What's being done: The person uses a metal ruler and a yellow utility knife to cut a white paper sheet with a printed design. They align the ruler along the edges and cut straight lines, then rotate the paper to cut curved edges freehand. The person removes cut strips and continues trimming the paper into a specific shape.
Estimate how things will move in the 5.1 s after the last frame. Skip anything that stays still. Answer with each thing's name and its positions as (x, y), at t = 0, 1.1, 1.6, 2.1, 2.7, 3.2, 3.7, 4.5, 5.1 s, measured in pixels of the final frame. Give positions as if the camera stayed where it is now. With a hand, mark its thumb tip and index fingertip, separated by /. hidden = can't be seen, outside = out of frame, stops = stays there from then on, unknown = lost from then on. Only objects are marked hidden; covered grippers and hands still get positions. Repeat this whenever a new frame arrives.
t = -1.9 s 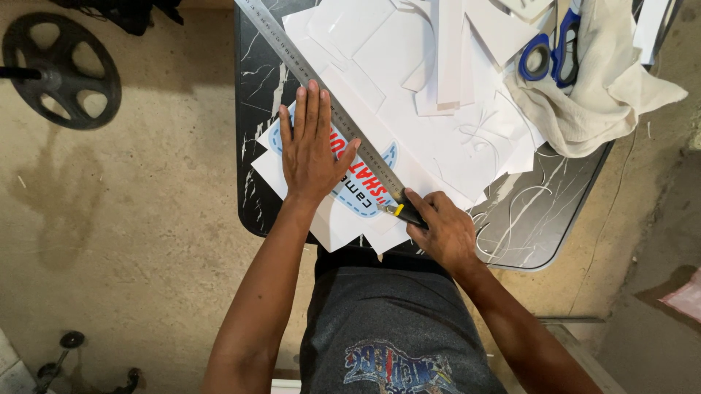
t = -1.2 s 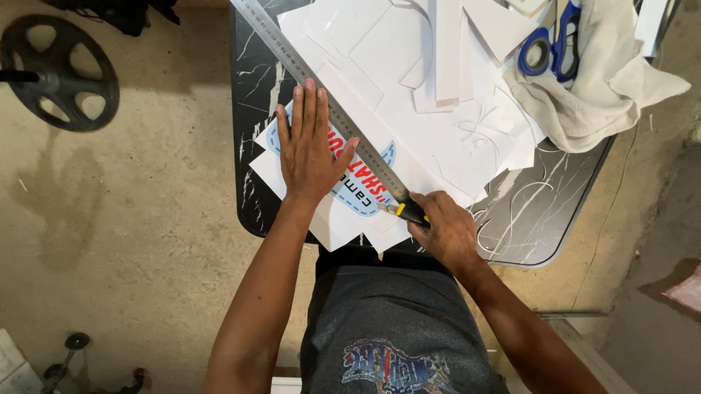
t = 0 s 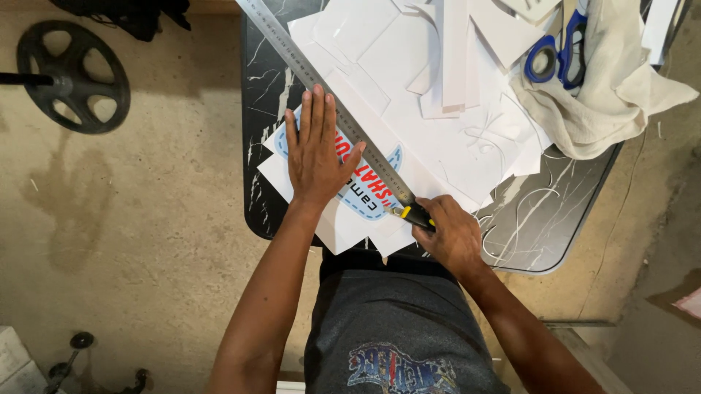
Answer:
yellow and black utility knife: (422, 219) (338, 106) (337, 106) (359, 135) (389, 170) (396, 178) (341, 101) (340, 111) (383, 163)
white sheet with printed blue speech bubble: (341, 167) (328, 154) stops
left hand: (363, 144)/(325, 96) (379, 174)/(325, 107) stops
right hand: (417, 226)/(419, 199) (340, 125)/(333, 84) (332, 114)/(324, 82) (360, 149)/(353, 116) (388, 187)/(383, 154) (396, 192)/(391, 158) (341, 116)/(339, 81) (339, 120)/(333, 90) (385, 179)/(376, 143)

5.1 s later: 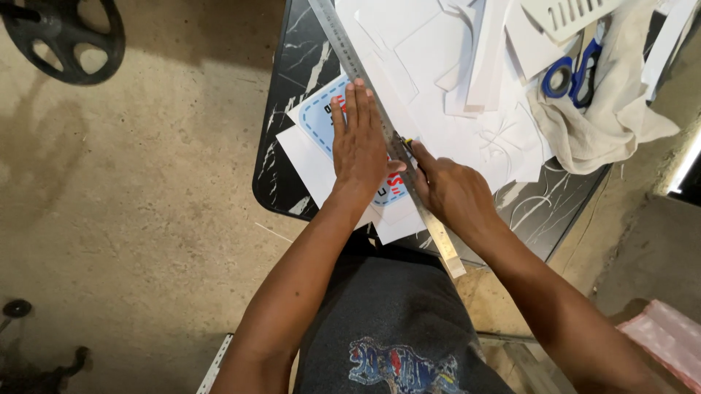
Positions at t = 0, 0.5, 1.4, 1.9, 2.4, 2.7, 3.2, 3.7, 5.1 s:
yellow and black utility knife: (417, 160) (425, 173) (435, 200) (434, 201) (445, 227) (454, 234) (444, 197) (438, 198) (449, 231)
right hand: (416, 176)/(414, 139) (423, 189)/(422, 155) (430, 214)/(437, 181) (429, 219)/(431, 178) (442, 247)/(446, 210) (450, 253)/(452, 215) (439, 209)/(446, 178) (433, 208)/(438, 177) (449, 248)/(451, 213)

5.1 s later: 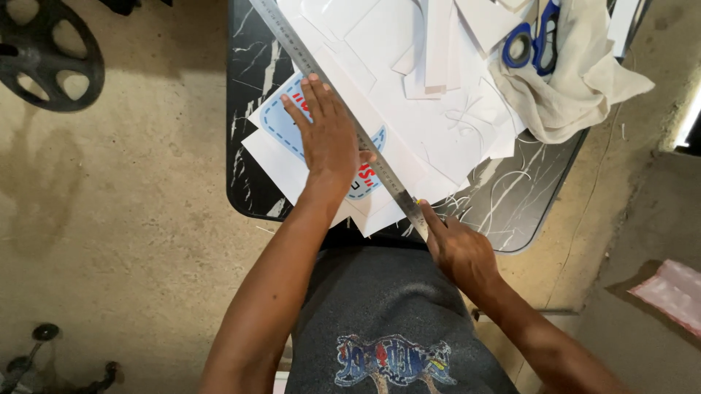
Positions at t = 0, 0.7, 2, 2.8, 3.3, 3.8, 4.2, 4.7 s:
long metal ruler: (349, 118) (340, 114) (340, 110) (340, 109) (331, 85) (405, 65) (375, 72) (358, 100)
yellow and black utility knife: (429, 219) (335, 79) (370, 144) (422, 167) (427, 204) (446, 207) (420, 201) (409, 208)
white sheet with printed blue speech bubble: (324, 136) (320, 136) (317, 132) (319, 132) (324, 134) (319, 145) (326, 157) (324, 159)
left hand: (370, 162)/(326, 90) (368, 158)/(330, 87) (367, 156)/(320, 83) (370, 157)/(319, 82) (331, 139)/(273, 66) (254, 149)/(259, 140) (283, 182)/(278, 172) (366, 128)/(340, 79)
right hand: (432, 236)/(427, 201) (333, 94)/(329, 55) (374, 157)/(365, 122) (411, 179)/(426, 158) (418, 212)/(428, 192) (430, 211)/(450, 188) (408, 207)/(428, 186) (403, 219)/(417, 189)

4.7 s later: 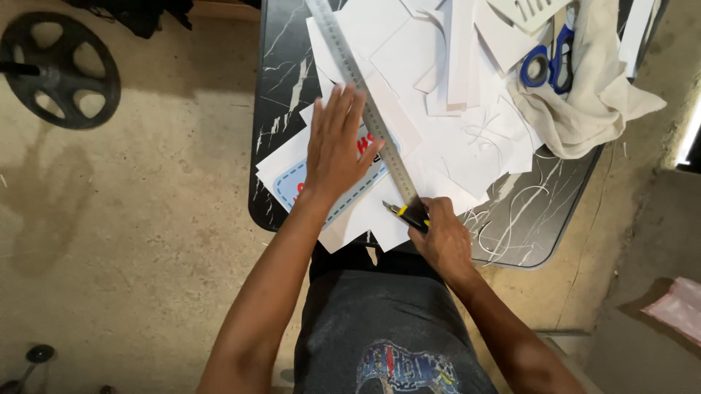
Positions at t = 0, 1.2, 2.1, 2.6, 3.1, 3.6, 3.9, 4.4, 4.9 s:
yellow and black utility knife: (417, 220) (433, 217) (432, 220) (432, 220) (432, 219) (400, 122) (380, 105) (374, 106) (386, 128)
white sheet with printed blue speech bubble: (337, 170) (339, 163) (336, 164) (335, 165) (336, 165) (326, 168) (322, 163) stops
left hand: (378, 141)/(355, 95) (383, 139)/(361, 97) (388, 146)/(360, 91) (388, 145)/(359, 91) (388, 147)/(361, 92) (392, 149)/(359, 100) (390, 164)/(354, 101) stops
right hand: (410, 231)/(425, 201) (430, 227)/(437, 192) (428, 229)/(431, 196) (427, 229)/(431, 195) (427, 227)/(431, 195) (400, 141)/(403, 102) (382, 123)/(381, 85) (373, 117)/(368, 85) (387, 142)/(380, 108)

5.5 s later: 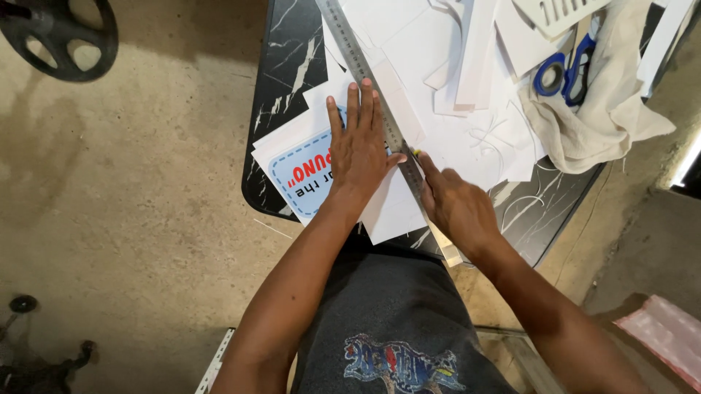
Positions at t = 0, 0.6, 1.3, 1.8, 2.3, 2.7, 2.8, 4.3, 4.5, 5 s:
long metal ruler: (382, 111) (383, 116) (379, 110) (388, 118) (386, 117) (381, 113) (381, 112) (508, 10) (491, 35) (491, 35)
yellow and black utility knife: (426, 172) (420, 127) (400, 114) (441, 193) (423, 135) (454, 71) (398, 87) (543, 133) (466, 160) (489, 144)
white sheet with printed blue speech bubble: (332, 154) (333, 157) (331, 154) (333, 155) (332, 159) (329, 158) (330, 157) (351, 134) (374, 142) (394, 171)
cut white paper strip: hidden hidden (400, 110) (400, 110) (413, 117) hidden hidden hidden hidden hidden
left hand: (408, 161)/(371, 92) (405, 162)/(373, 94) (405, 160)/(373, 92) (404, 160)/(372, 89) (405, 162)/(372, 92) (406, 162)/(371, 92) (406, 161)/(371, 91) (311, 126)/(301, 116) (331, 149)/(334, 137) (331, 176)/(353, 166)
right hand: (425, 189)/(421, 152) (416, 145)/(422, 108) (397, 124)/(392, 93) (438, 207)/(435, 175) (407, 140)/(435, 132) (454, 69)/(464, 49) (403, 93)/(401, 55) (519, 133)/(521, 132) (438, 158)/(438, 142) (455, 159)/(464, 137)

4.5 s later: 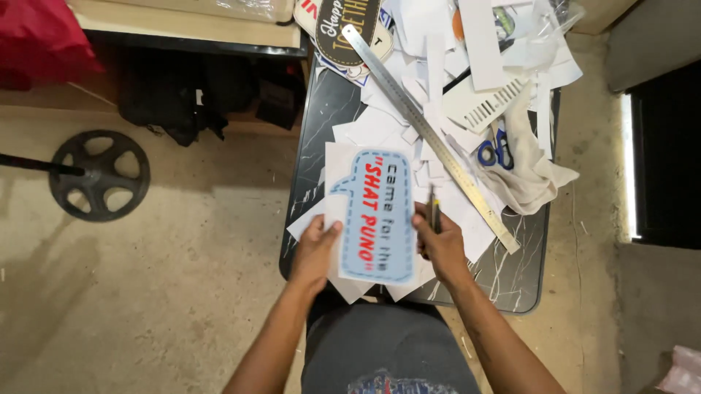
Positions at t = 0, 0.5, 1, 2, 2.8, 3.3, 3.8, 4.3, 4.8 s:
yellow and black utility knife: (435, 217) (446, 203) (454, 194) (431, 232) (416, 242) (402, 238) (409, 241) (406, 239) (397, 238)
white sheet with printed blue speech bubble: (370, 214) (387, 230) (372, 200) (371, 175) (373, 175) (373, 170) stops
left hand: (341, 223)/(341, 216) (345, 236)/(359, 230) (355, 240)/(356, 226) (375, 238)/(357, 202) (372, 230)/(360, 200) (370, 226)/(359, 197) stops
right hand: (416, 217)/(413, 209) (427, 216)/(429, 202) (440, 204)/(451, 185) (412, 260)/(422, 210) (398, 237)/(402, 225) (387, 233)/(389, 219) (391, 238)/(397, 231) (387, 239)/(395, 227) (379, 228)/(385, 216)

